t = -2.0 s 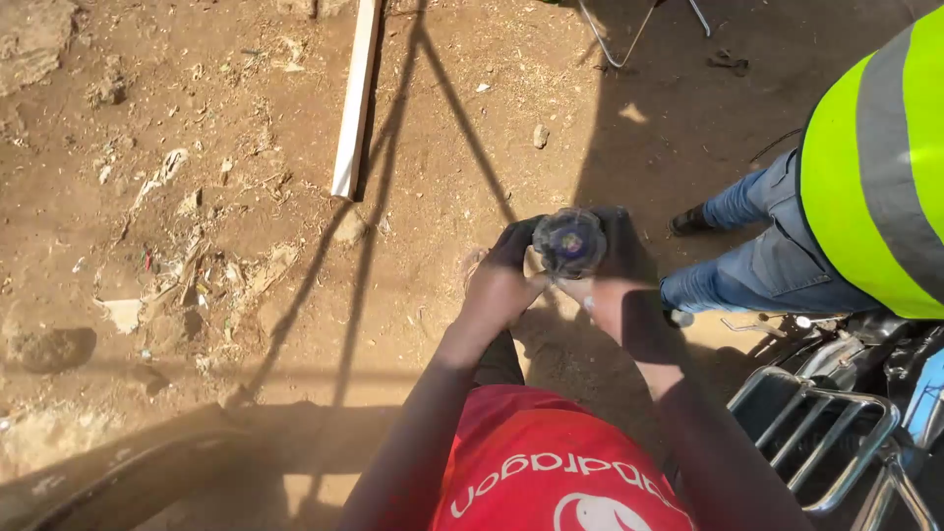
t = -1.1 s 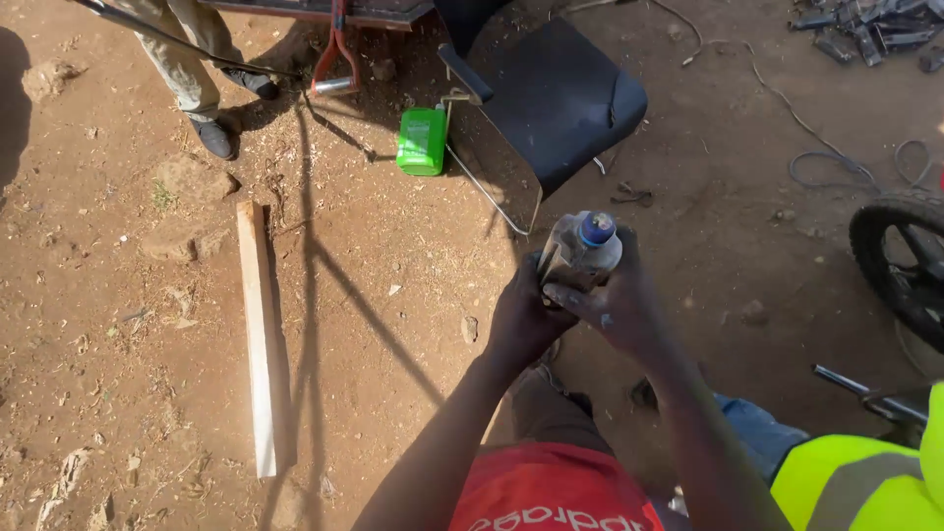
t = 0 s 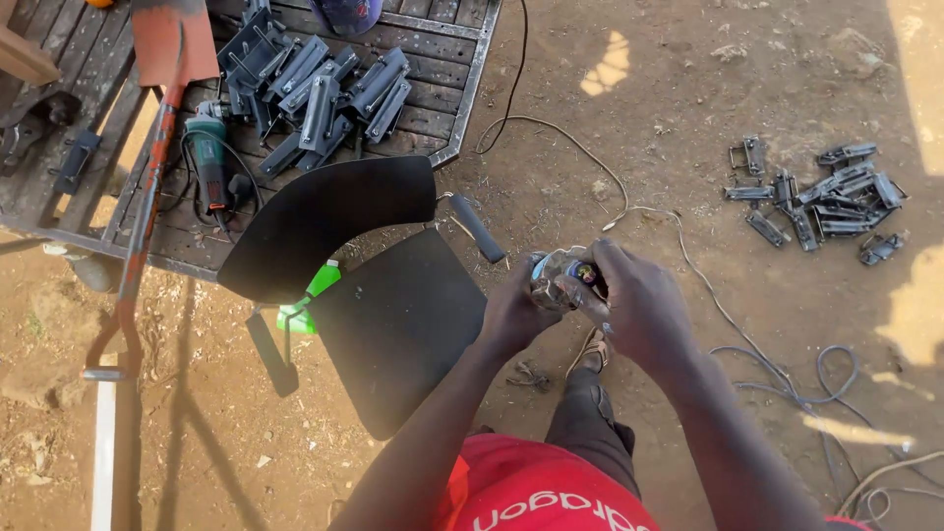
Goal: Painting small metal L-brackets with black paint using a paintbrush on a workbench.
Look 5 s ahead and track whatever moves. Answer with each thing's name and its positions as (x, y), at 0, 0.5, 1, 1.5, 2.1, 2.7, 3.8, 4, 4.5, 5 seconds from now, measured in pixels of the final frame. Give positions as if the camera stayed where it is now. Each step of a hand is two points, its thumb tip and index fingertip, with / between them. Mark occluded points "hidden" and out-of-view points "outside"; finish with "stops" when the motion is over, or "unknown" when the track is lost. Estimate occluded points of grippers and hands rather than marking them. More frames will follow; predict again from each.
clear bottle with blue label: (555, 280) (648, 138) outside outside outside outside outside outside outside outside
blue bottle cap: (586, 274) (711, 82) outside outside outside hidden outside outside outside outside
left hand: (568, 311)/(550, 263) (677, 160)/(647, 118) (564, 5)/(545, 2) outside outside outside outside outside outside outside
right hand: (572, 286)/(589, 268) (715, 109)/(716, 74) outside outside outside outside outside outside outside outside

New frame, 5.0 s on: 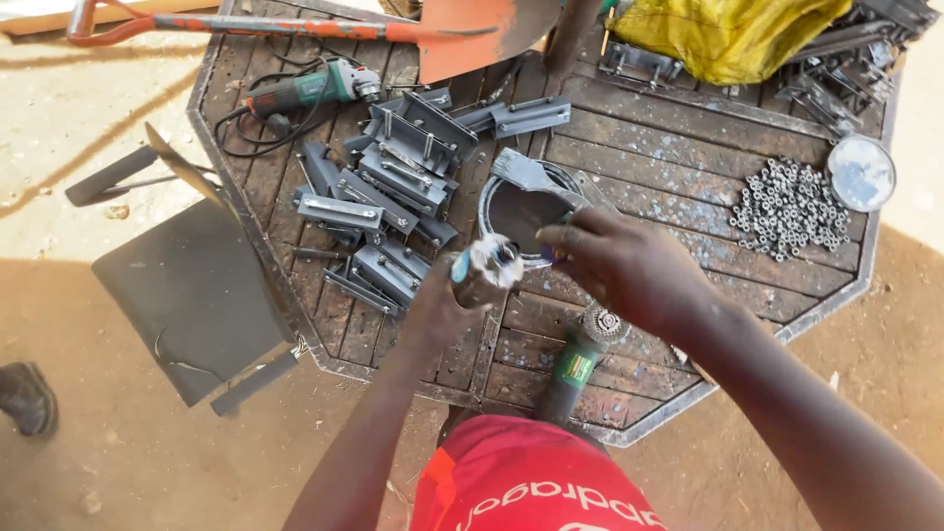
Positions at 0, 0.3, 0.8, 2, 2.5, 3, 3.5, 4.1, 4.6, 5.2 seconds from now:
clear bottle with blue label: (478, 276) (467, 252) (464, 234) (465, 220) (469, 237) (475, 238) (477, 245) (472, 262) (479, 261) (575, 123)
blue bottle cap: (550, 252) (588, 224) (624, 239) (638, 246) (567, 221) (537, 218) (536, 228) (533, 246) (555, 261) (673, 118)
left hand: (498, 304)/(472, 248) (450, 294)/(437, 252) (448, 272)/(438, 233) (441, 234)/(435, 217) (445, 267)/(443, 231) (457, 273)/(452, 231) (461, 266)/(460, 227) (456, 284)/(458, 242) (473, 280)/(475, 242) (565, 139)/(567, 99)
right hand: (560, 266)/(548, 246) (588, 243)/(583, 212) (620, 255)/(617, 221) (626, 259)/(627, 230) (562, 237)/(560, 209) (542, 231)/(531, 208) (537, 240)/(533, 221) (536, 257)/(532, 240) (558, 249)/(561, 290) (674, 103)/(681, 139)

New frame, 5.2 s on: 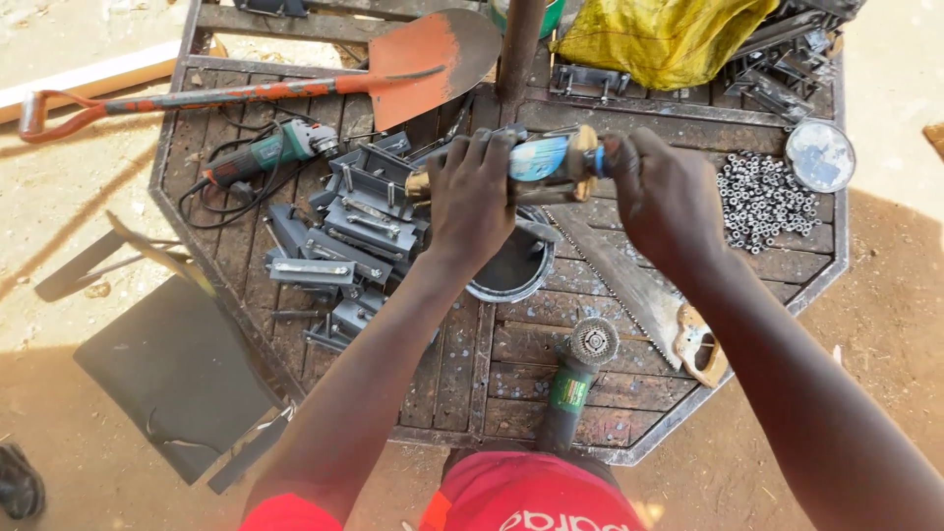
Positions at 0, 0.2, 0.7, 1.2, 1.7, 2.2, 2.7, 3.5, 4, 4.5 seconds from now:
clear bottle with blue label: (519, 167) (558, 132) (589, 118) stops
blue bottle cap: (606, 159) (644, 111) (648, 82) (630, 92) stops
wide grey-stained paintbrush: (538, 229) (538, 229) (538, 229) (538, 229) (498, 196) (499, 175) (577, 152) (524, 214) (483, 224) (472, 234)
small paintbrush with pale grey bristles: hidden hidden hidden hidden hidden hidden hidden (473, 265) (463, 243) (465, 230)
left hand: (514, 181)/(508, 145) (545, 155)/(543, 122) (589, 154)/(572, 107) (436, 248)/(420, 239) (550, 253)/(533, 253) (540, 258)/(529, 251) (544, 250)/(535, 249) (470, 284)/(467, 279) (466, 249)/(460, 249) (468, 237)/(457, 238)
right hand: (606, 143)/(623, 172) (626, 144)/(638, 80) (626, 96)/(656, 73) (624, 112)/(625, 73) (546, 236)/(547, 221) (544, 224)/(541, 212) (626, 206)/(626, 198) (544, 254)/(542, 239) (515, 246)/(511, 241) (509, 255)/(507, 257)

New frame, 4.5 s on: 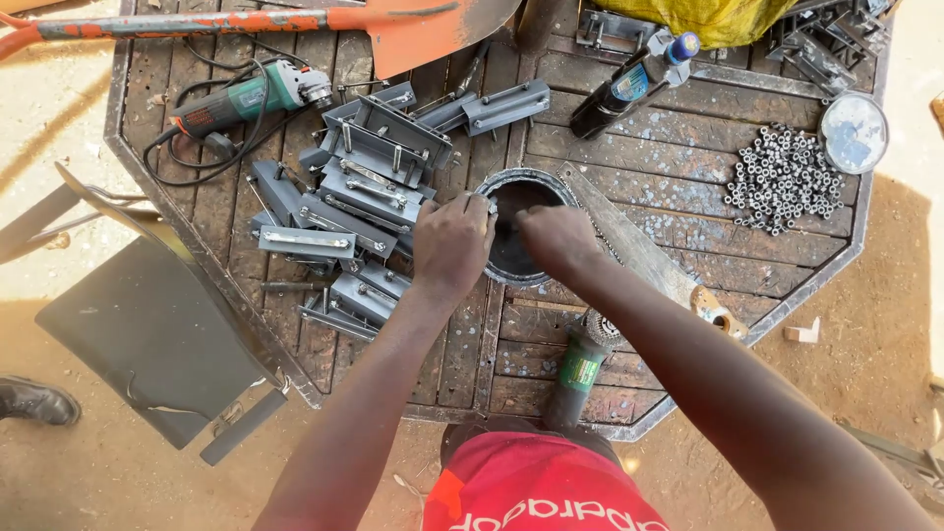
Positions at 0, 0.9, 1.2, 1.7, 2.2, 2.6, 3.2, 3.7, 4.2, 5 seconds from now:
wide grey-stained paintbrush: (512, 223) hidden hidden hidden hidden hidden hidden hidden hidden (579, 215)
small paintbrush with pale grey bristles: (491, 208) (505, 199) (504, 197) (504, 194) (504, 193) (510, 193) (503, 178) (508, 179) stops
left hand: (494, 216)/(482, 217) (503, 207)/(492, 204) (499, 203)/(489, 198) (501, 201)/(489, 196) (502, 199)/(491, 194) (508, 203)/(500, 198) (501, 195)/(490, 191) (504, 195)/(494, 192) stops
right hand: (533, 234)/(528, 235) (533, 243)/(537, 241) (544, 217)/(542, 215) (536, 249)/(541, 252) (543, 233)/(546, 235) (528, 231)/(527, 231) (534, 245)/(535, 250) (537, 237)/(538, 241) (541, 241)/(541, 243) (591, 242)/(584, 233)

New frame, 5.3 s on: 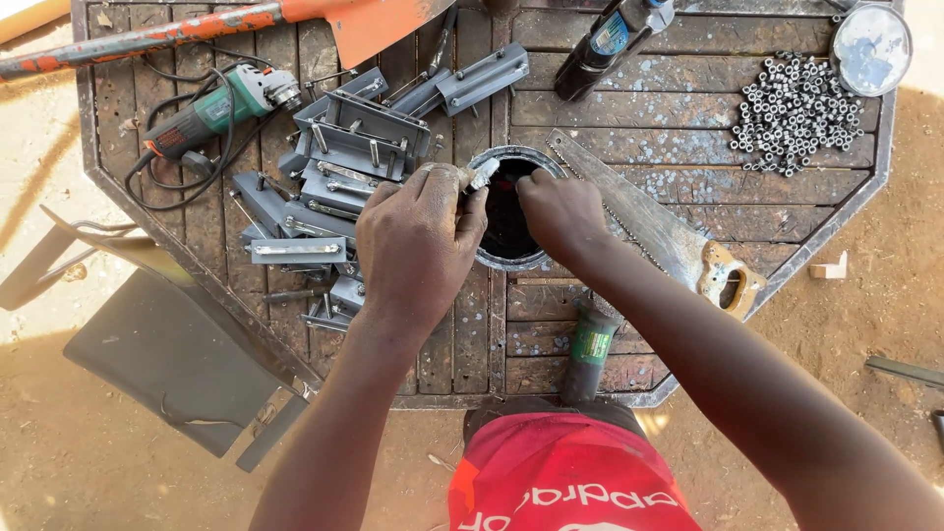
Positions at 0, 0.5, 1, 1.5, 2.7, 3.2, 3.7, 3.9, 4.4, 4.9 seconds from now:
wide grey-stained paintbrush: (539, 203) (518, 201) (500, 199) hidden (565, 206) (546, 207) (521, 195) (512, 191) (511, 214) (512, 219)
small paintbrush with pale grey bristles: (481, 176) (476, 171) (477, 170) (485, 172) (486, 174) (476, 186) (454, 200) (446, 200) (465, 199) (473, 196)
left hand: (475, 185)/(466, 184) (475, 183)/(461, 180) (472, 178)/(460, 177) (483, 182)/(469, 179) (479, 182)/(470, 181) (459, 194)/(450, 193) (433, 211)/(426, 211) (431, 212)/(421, 213) (449, 207)/(439, 208) (458, 204)/(448, 204)
right hand: (531, 203)/(531, 198) (513, 216)/(518, 219) (507, 201)/(512, 205) (536, 197)/(539, 199) (635, 205)/(623, 205) (556, 211)/(561, 203) (526, 224)/(527, 224) (523, 197)/(529, 198) (525, 214)/(525, 215) (529, 215)/(528, 218)

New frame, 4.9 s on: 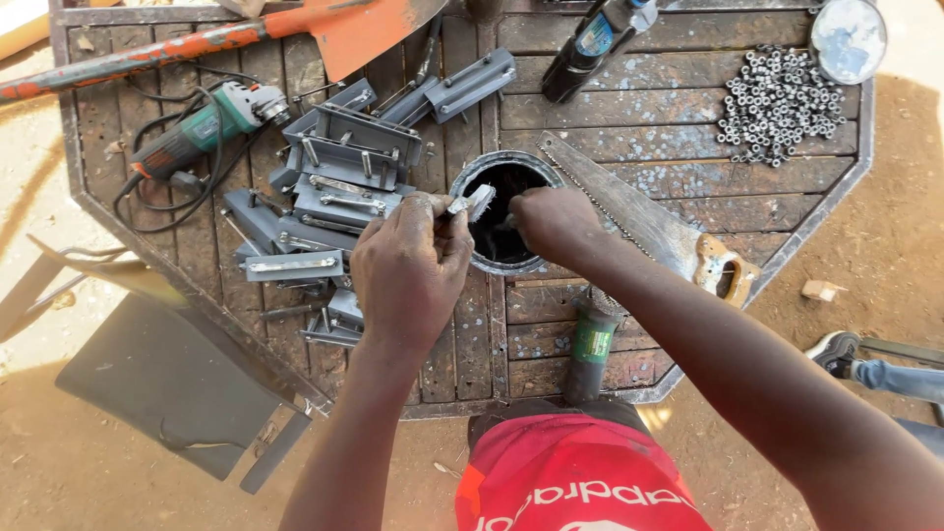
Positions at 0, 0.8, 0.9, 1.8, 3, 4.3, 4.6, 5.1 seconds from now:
wide grey-stained paintbrush: (507, 223) (496, 231) (512, 226) (548, 258) (575, 239) (605, 258) (574, 238) (604, 246)
small paintbrush with pale grey bristles: (470, 204) (468, 203) (466, 201) (471, 207) (469, 226) stops
left hand: (456, 212)/(446, 213) (452, 212)/(442, 214) (447, 210)/(437, 212) (457, 211)/(447, 214) (473, 231)/(461, 228) (474, 230)/(439, 209) (478, 230)/(452, 223) (478, 227)/(456, 221)
right hand: (524, 218)/(523, 221) (504, 230)/(505, 229) (527, 220)/(527, 216) (588, 273)/(574, 278) (607, 260)/(602, 241) (642, 281)/(628, 271) (619, 261)/(609, 248) (638, 257)/(629, 249)

